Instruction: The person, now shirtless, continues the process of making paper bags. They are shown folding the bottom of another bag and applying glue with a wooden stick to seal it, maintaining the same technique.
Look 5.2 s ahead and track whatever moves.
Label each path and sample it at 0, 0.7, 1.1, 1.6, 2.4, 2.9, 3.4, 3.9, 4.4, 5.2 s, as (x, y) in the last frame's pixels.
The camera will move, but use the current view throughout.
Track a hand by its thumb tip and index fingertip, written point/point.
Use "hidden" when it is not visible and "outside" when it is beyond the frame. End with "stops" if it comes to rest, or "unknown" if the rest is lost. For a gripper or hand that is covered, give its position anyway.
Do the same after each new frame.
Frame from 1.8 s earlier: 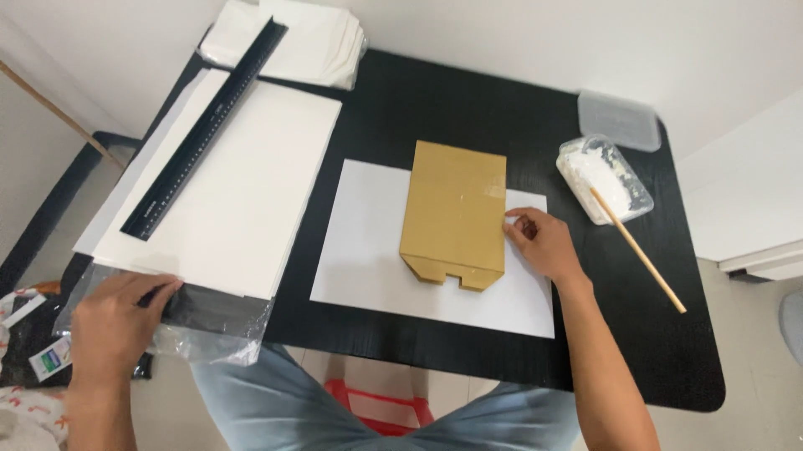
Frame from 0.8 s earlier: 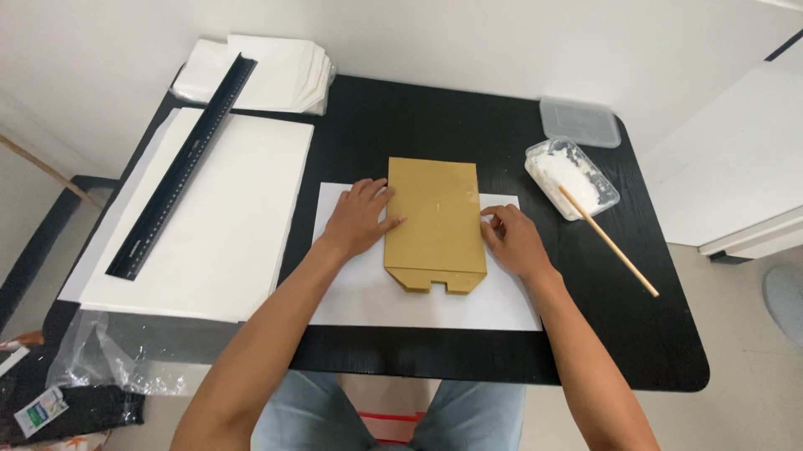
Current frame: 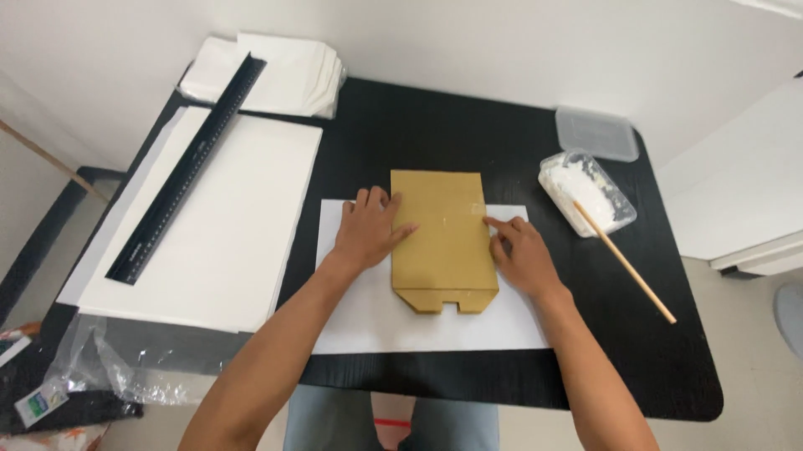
left hand: (412, 222)/(397, 199) (416, 220)/(398, 195) (410, 223)/(399, 200) (390, 230)/(391, 213) (385, 234)/(388, 218) (387, 236)/(390, 221) stops
right hand: (493, 236)/(488, 222) (491, 240)/(488, 223) (488, 236)/(488, 218) (492, 235)/(491, 218) (490, 245)/(487, 228) (495, 245)/(492, 231) stops

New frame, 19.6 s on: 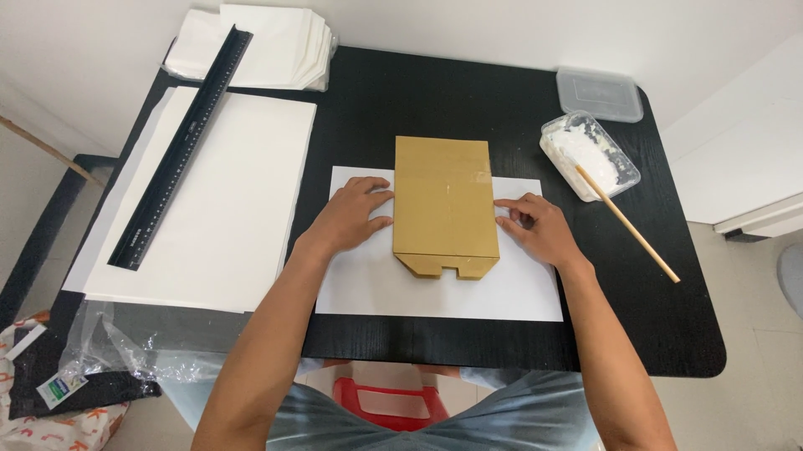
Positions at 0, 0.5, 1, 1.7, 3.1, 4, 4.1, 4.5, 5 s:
white paper sheet: (384, 261) (384, 261) (384, 261) (382, 255) (448, 253) stops
left hand: (391, 220)/(392, 196) (391, 219)/(392, 196) (389, 219)/(393, 199) (360, 201)/(351, 167) (461, 214)/(461, 186) (443, 218)/(448, 212) stops
right hand: (497, 220)/(495, 203) (497, 220)/(496, 202) (498, 221)/(497, 203) (497, 223)/(497, 205) (500, 218)/(498, 204) (502, 218)/(494, 209) (502, 221)/(495, 210) (507, 223)/(526, 191) (501, 228)/(496, 210)

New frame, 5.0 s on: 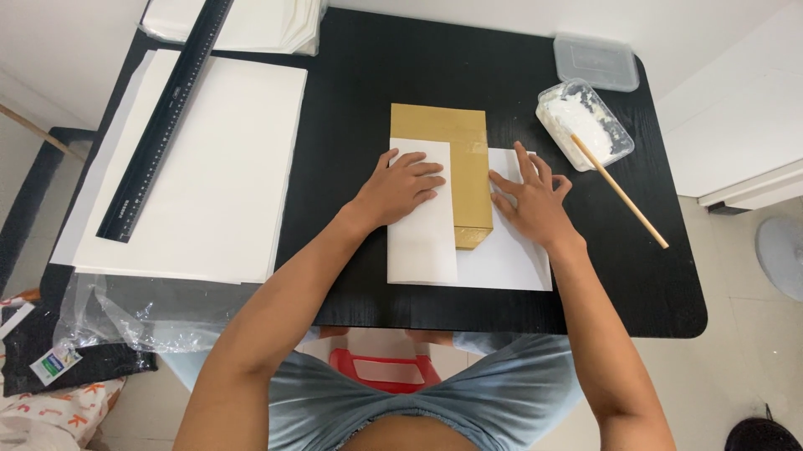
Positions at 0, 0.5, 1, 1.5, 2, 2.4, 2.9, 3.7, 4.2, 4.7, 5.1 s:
brown cardboard template: (467, 173) (465, 172) (462, 171) (464, 169) (432, 124) (431, 124) (427, 126) (426, 126) (412, 125) (378, 157) (375, 163)
white paper sheet: (440, 222) (447, 220) (448, 220) (447, 220) (445, 217) (443, 216) (442, 218) (442, 216) (447, 212) (464, 221) (460, 212)
left hand: (438, 191)/(443, 182) (436, 191)/(441, 181) (435, 190)/(442, 180) (437, 192)/(444, 181) (437, 193)/(446, 179) (436, 194)/(437, 172) (430, 193)/(432, 174) (426, 188)/(434, 175) (419, 184)/(425, 176) (431, 240)/(412, 200) (433, 249)/(416, 200)
right hand: (496, 196)/(491, 178) (493, 185)/(498, 158) (526, 180)/(555, 126) (496, 164)/(503, 170) (434, 189)/(450, 195) (447, 186)/(444, 165) (446, 187)/(441, 168) (447, 184)/(441, 163) (463, 169)/(455, 146) (430, 187)/(428, 167) (465, 188)/(460, 172)

